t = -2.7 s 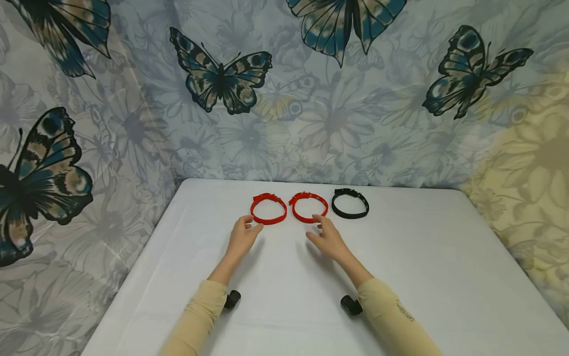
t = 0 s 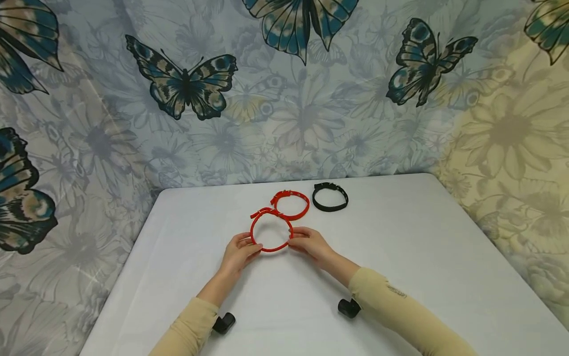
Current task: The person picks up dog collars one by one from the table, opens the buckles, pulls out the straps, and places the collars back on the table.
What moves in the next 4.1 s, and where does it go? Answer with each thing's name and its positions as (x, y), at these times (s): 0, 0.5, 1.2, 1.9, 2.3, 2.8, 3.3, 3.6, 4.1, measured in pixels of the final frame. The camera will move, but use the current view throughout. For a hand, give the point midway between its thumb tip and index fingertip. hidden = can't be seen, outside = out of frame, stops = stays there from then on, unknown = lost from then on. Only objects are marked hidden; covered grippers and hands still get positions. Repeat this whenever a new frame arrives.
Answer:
red dog collar: (271, 230) (283, 243) (287, 256) stops
left hand: (264, 240) (274, 254) (278, 264) (279, 266) (279, 266) (278, 264) (278, 265) (278, 264) (279, 260)
right hand: (297, 236) (308, 250) (312, 262) stops

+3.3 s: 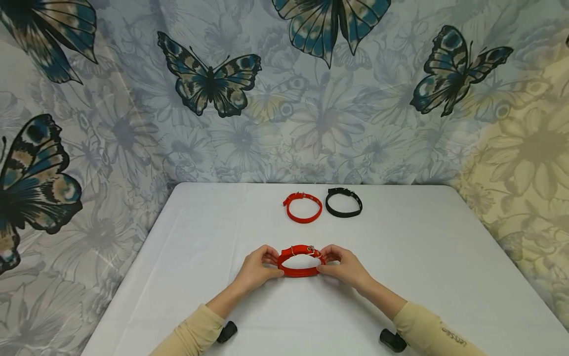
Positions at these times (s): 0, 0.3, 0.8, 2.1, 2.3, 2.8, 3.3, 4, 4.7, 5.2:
left hand: (289, 267) (289, 266) (291, 262) (297, 257) (297, 257) (297, 257) (300, 253) (306, 252) (308, 255) (310, 258)
right hand: (326, 263) (326, 264) (326, 263) (323, 260) (323, 259) (319, 256) stops

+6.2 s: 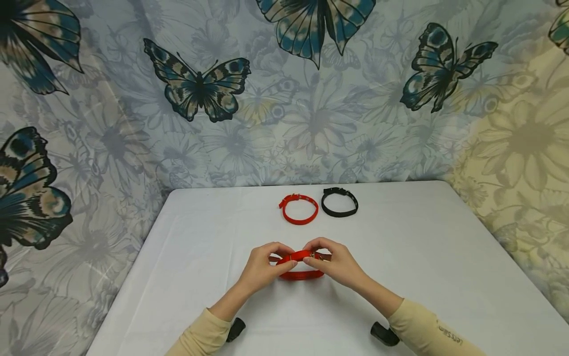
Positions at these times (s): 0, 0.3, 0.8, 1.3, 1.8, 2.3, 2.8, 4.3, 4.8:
right hand: (311, 256) (306, 260) (309, 259) (310, 257) (310, 257) (312, 252) (311, 246) (314, 239) (313, 239)

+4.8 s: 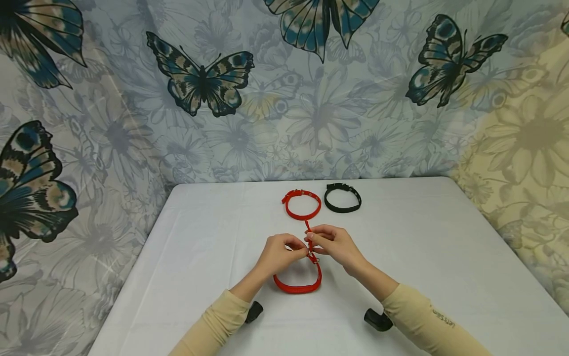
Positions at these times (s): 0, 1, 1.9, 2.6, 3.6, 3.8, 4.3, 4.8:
right hand: (316, 235) (315, 238) (325, 263) (321, 254) (322, 255) (322, 256) (318, 253) (319, 253)

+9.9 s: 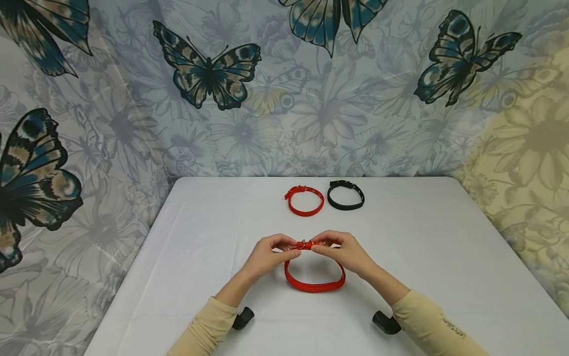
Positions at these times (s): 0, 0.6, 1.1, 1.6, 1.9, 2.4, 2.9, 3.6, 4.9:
red dog collar: (315, 267) (316, 266) (316, 266) (315, 267) (316, 268) (316, 269) (316, 269) (315, 246) (321, 230)
left hand: (306, 250) (305, 249) (307, 250) (310, 251) (309, 252) (308, 252) (301, 249) (283, 229) (270, 219)
right hand: (319, 247) (322, 245) (320, 246) (319, 246) (320, 248) (322, 250) (334, 245) (361, 224) (391, 221)

